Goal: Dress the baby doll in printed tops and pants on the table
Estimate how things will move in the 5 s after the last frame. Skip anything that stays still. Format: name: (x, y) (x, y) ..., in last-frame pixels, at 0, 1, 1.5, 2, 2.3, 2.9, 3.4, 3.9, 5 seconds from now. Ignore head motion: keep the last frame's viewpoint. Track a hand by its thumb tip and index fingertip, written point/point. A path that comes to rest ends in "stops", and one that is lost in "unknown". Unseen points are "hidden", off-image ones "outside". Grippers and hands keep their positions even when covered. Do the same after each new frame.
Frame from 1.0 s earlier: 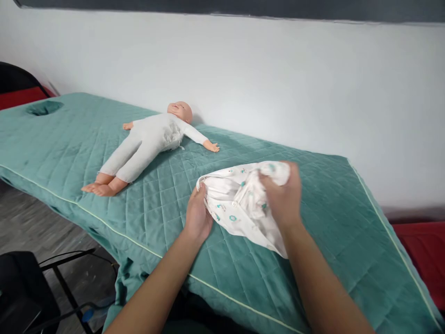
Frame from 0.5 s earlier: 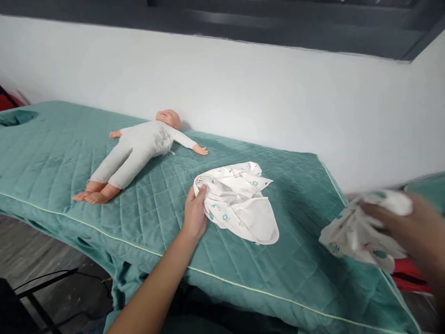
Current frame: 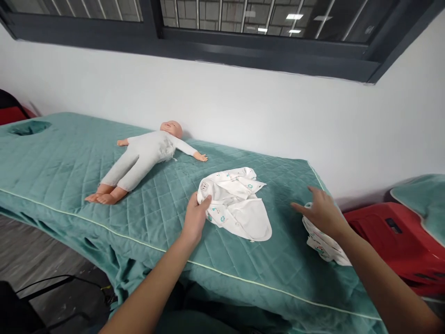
white printed baby top: (235, 202) (234, 184) (236, 206) (236, 203) (229, 204) (232, 199) (234, 189) (234, 191) (233, 187)
left hand: (213, 193)/(211, 191) (184, 133)/(189, 125) (196, 169)/(187, 168) (200, 173)/(196, 169) (221, 189)/(225, 184) (225, 177)/(219, 166) (227, 169)/(221, 160) (228, 169)/(223, 162) (227, 185)/(228, 178)

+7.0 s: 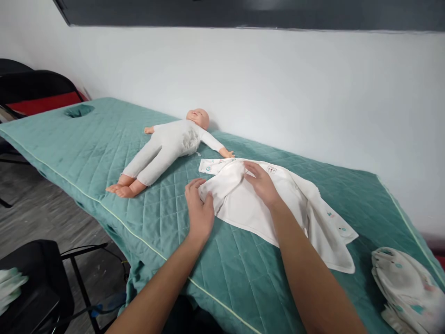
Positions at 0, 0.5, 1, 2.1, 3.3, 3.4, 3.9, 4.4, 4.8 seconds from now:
left hand: (209, 192)/(207, 182) (212, 169)/(209, 160) (203, 155)/(208, 153) (257, 217)/(265, 210) (301, 194)/(305, 185) (301, 194)/(304, 185) (303, 197)/(304, 192) (303, 197)/(302, 193) (302, 198)/(301, 193)
right hand: (244, 174)/(243, 163) (236, 177)/(239, 166) (235, 178)/(237, 168) (325, 211)/(336, 219) (308, 197)/(309, 191) (310, 198)/(312, 193) (322, 196)/(321, 198) (312, 195)/(310, 195) (308, 196)/(310, 191)

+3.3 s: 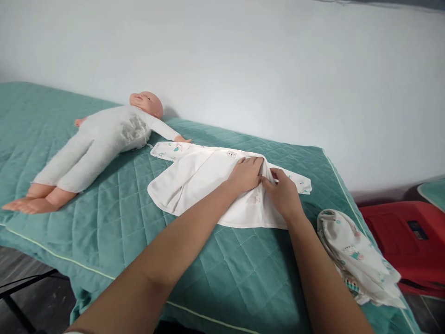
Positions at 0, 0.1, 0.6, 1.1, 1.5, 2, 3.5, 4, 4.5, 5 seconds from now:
left hand: (259, 174)/(263, 165) (259, 174)/(262, 165) (261, 177)/(262, 171) (261, 177)/(260, 173) (260, 177)/(260, 173) (255, 168)/(260, 166) (262, 173)/(259, 181) (263, 168)/(258, 178) (267, 171)/(262, 179) (270, 176)/(260, 183)
right hand: (264, 176)/(265, 170) (265, 176)/(268, 172) (273, 173)/(274, 175) (264, 173)/(264, 174) (261, 175)/(264, 170) (271, 171)/(272, 171) (262, 178)/(266, 178) (268, 175)/(270, 172) (276, 172)/(274, 168) (269, 177)/(271, 173)

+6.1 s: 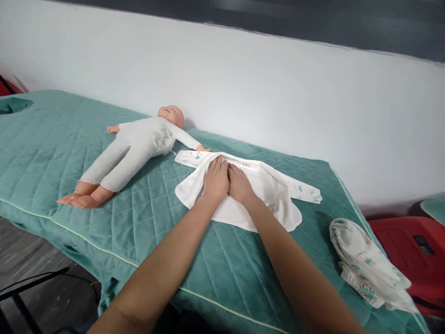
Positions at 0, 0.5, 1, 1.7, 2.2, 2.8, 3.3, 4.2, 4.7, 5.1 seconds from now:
baby doll: (142, 142) (142, 142) (142, 142) (142, 142) (142, 142) (142, 142) (142, 142) (142, 140) (215, 159) (256, 181)
left hand: (224, 170)/(227, 161) (231, 176)/(232, 170) (231, 168)/(229, 157) (230, 166)/(228, 162) (234, 174)/(233, 165) (233, 215)/(233, 199) (179, 228)/(190, 219) (120, 126)/(133, 138) (197, 147)/(210, 153) unknown
right hand: (229, 178)/(225, 166) (232, 176)/(230, 163) (242, 174)/(255, 168) (252, 176)/(260, 166) (240, 176)/(244, 168) (242, 220)/(246, 201) (258, 235)/(260, 234) unknown

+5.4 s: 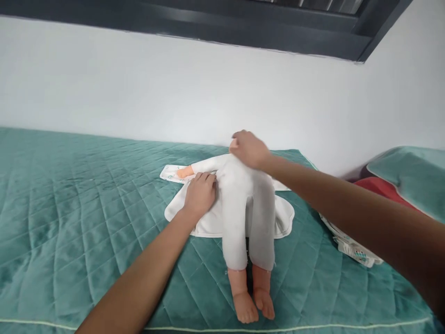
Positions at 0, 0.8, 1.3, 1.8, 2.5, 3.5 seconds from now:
white printed baby top: (217, 206) (216, 203) (216, 202) (217, 202) (220, 202) (208, 204)
baby doll: (245, 184) (254, 192) (261, 192) (260, 192) (256, 188) (240, 185)
left hand: (212, 183)/(216, 182) (196, 170)/(195, 170) (190, 169)/(188, 168) (201, 171)/(202, 173) (207, 176)/(204, 180) (218, 161)/(219, 159)
right hand: (232, 149)/(231, 141) (202, 170)/(210, 166) (209, 176)/(218, 173) (210, 171)/(215, 164) (280, 172)/(278, 168) (258, 164)/(259, 161)

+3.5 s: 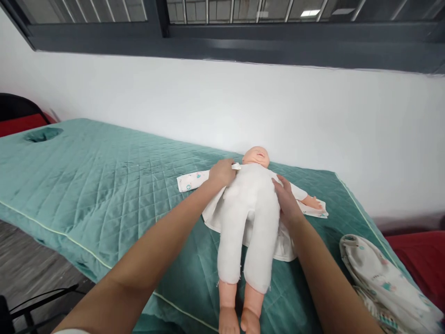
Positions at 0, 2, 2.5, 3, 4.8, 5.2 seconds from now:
white printed baby top: (217, 206) (228, 199) (226, 183) (229, 182) hidden (276, 215)
baby doll: (252, 197) hidden (240, 201) (237, 199) (230, 203) (230, 202)
left hand: (234, 169)/(236, 167) (220, 187)/(223, 184) (264, 190)/(263, 183) (293, 194)/(293, 193) (280, 194)/(279, 194) (275, 196)/(275, 190)

